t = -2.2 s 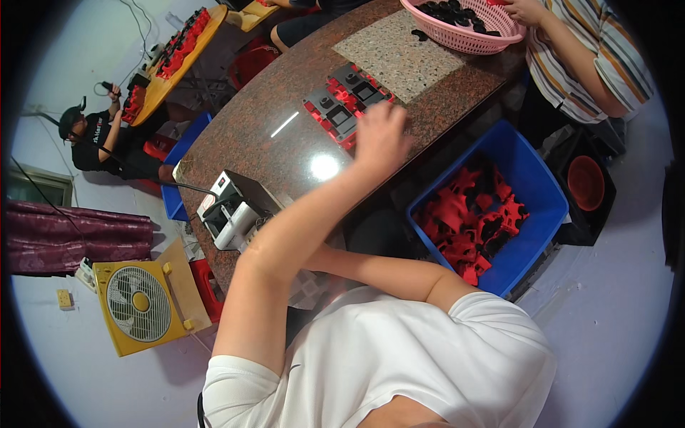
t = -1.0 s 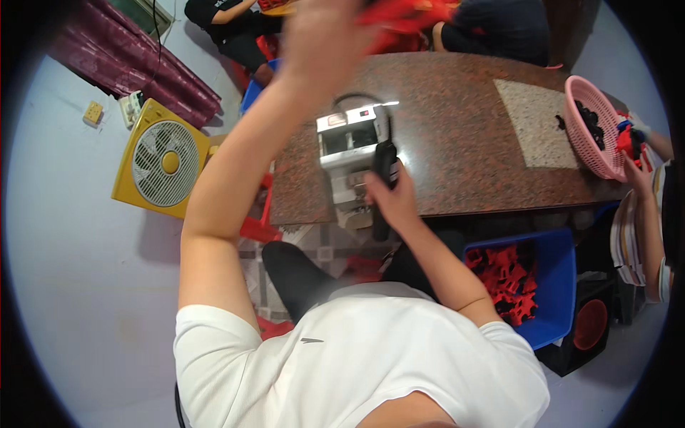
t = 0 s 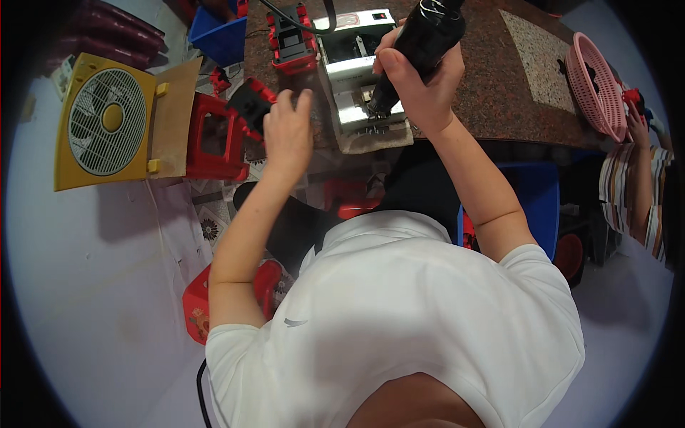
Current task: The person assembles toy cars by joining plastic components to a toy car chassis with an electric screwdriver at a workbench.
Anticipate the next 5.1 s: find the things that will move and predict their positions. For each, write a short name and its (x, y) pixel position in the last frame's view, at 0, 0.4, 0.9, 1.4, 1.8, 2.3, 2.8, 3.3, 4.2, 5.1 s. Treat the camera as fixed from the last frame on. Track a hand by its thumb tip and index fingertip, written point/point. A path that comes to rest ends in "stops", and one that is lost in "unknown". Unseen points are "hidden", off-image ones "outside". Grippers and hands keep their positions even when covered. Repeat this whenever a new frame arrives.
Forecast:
black electric screwdriver: (417, 51) (399, 53) (388, 62) (327, 64) (295, 65) (398, 58) (337, 78) (279, 96) (384, 55) (223, 58)
red and black toy car chassis: (260, 110) (269, 115) (286, 113) (291, 113) (291, 112) (291, 113) (288, 113) (284, 115) (293, 113) (294, 113)
left hand: (304, 121)/(305, 90) (263, 104)/(230, 92) (277, 105)/(259, 96) (283, 104)/(265, 94) (285, 103)/(265, 95) (284, 105)/(267, 96) (285, 104)/(266, 96) (286, 105)/(267, 98) (287, 104)/(269, 97) (295, 105)/(271, 97)
right hand: (370, 54)/(400, 30) (362, 48)/(385, 25) (357, 58)/(379, 31) (296, 52)/(316, 25) (260, 68)/(281, 38) (376, 60)/(384, 24) (318, 49)/(325, 29) (244, 135)/(250, 87) (357, 50)/(364, 31) (190, 22)/(211, 4)

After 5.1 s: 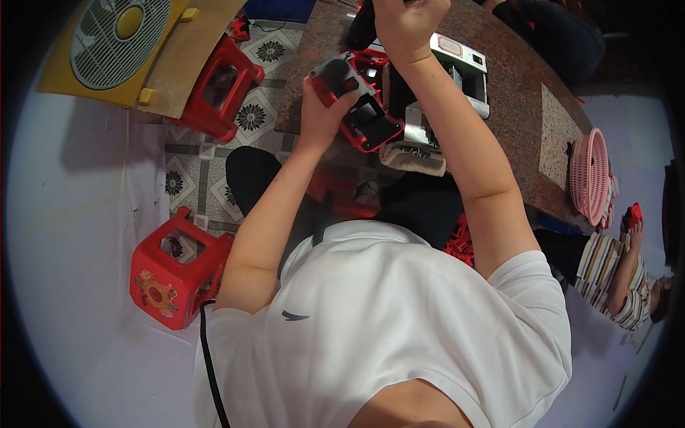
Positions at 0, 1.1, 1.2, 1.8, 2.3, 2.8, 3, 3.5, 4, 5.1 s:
black electric screwdriver: (369, 16) (510, 95) (510, 96) (516, 138) (422, 50) (358, 16) (541, 34) (542, 121) (520, 147) (513, 117)
right hand: outside (512, 76)/(505, 58) (509, 76)/(505, 57) (509, 129)/(520, 103) (497, 2)/outside outside (514, 5)/(517, 1) (553, 116)/(555, 90) (487, 144)/(519, 114) (502, 98)/(508, 83)

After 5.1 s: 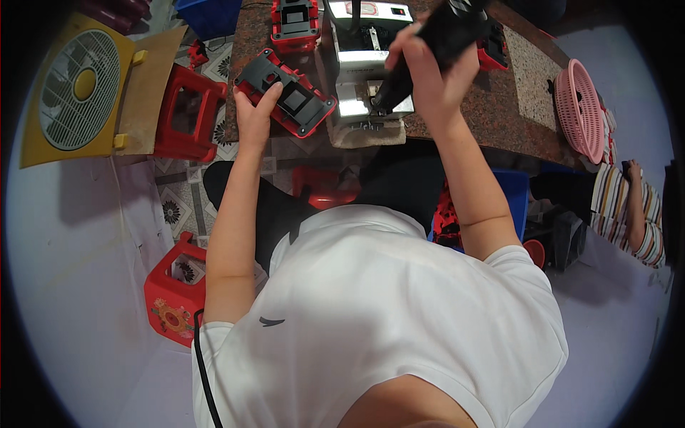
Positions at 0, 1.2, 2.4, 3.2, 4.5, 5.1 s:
black electric screwdriver: (430, 51) (178, 16) (483, 89) (499, 98) (462, 81) (450, 66)
red and black toy car chassis: (284, 93) (288, 100) (267, 92) (265, 84) (214, 57) (279, 96)
left hand: (277, 85)/(259, 75) (283, 83)/(255, 73) (268, 91)/(274, 45) (257, 37)/(246, 35) (191, 49)/(212, 30) (274, 92)/(267, 79)
right hand: (403, 34)/(414, 17) (144, 49)/outside (482, 86)/(480, 48) (494, 97)/(501, 64) (427, 89)/(450, 48) (460, 36)/(438, 24)

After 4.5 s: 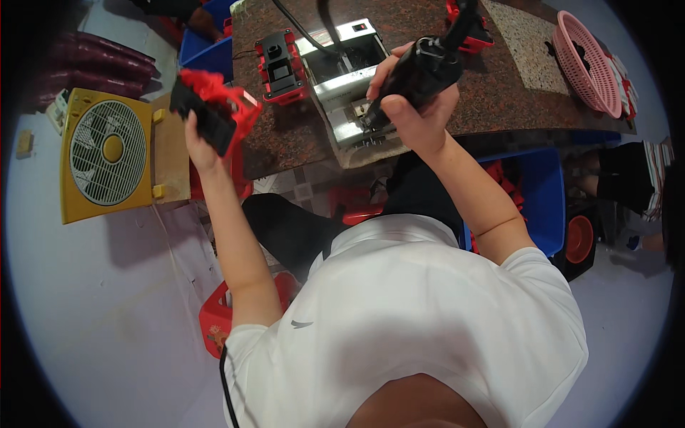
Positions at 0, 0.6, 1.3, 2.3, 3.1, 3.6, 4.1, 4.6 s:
black electric screwdriver: (415, 77) (368, 76) (299, 80) (338, 96) (306, 145) (298, 133) (340, 43) (416, 87)
red and black toy car chassis: (216, 111) (285, 131) (289, 132) (290, 132) (290, 131) (290, 128) (290, 131) (287, 134)
left hand: (194, 110)/(207, 89) (278, 128)/(270, 118) (281, 129)/(268, 121) (281, 129)/(268, 121) (285, 129)/(271, 120) (287, 127)/(270, 119) (282, 130)/(270, 120) (280, 131)/(266, 120)
right hand: (379, 99)/(395, 48) (349, 49)/(352, 38) (258, 87)/(284, 66) (307, 75)/(311, 44) (298, 189)/(283, 100) (281, 167)/(274, 92) (339, 22)/outside (417, 110)/(412, 33)

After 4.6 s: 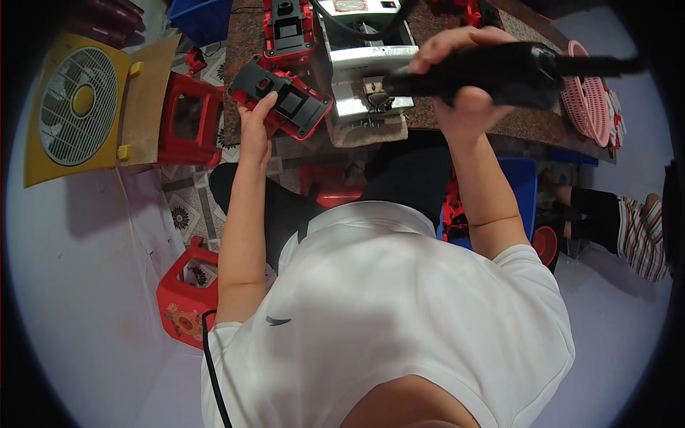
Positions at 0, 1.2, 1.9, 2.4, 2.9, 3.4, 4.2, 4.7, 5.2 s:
black electric screwdriver: (476, 77) (326, 54) (405, 51) (406, 45) (240, 16) outside outside (491, 28) (440, 65)
right hand: (478, 101)/(482, 26) (279, 86)/(299, 44) (412, 52)/outside (403, 6)/outside outside outside outside (523, 18)/outside (406, 70)/(416, 26)

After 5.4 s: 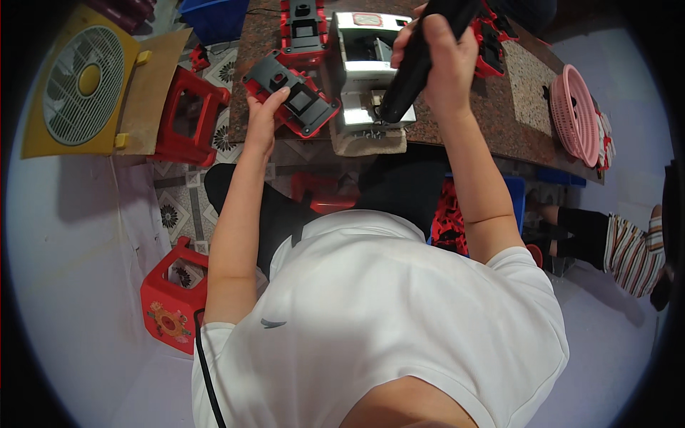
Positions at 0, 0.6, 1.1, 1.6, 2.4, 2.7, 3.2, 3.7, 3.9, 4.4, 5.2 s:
black electric screwdriver: (428, 53) (277, 4) (264, 9) (260, 21) (390, 48) (232, 28) (227, 29) (234, 26) (225, 28) (208, 38) (202, 40)
right hand: (434, 10)/(422, 9) outside outside outside outside outside outside outside outside (182, 5)/outside (172, 11)/outside

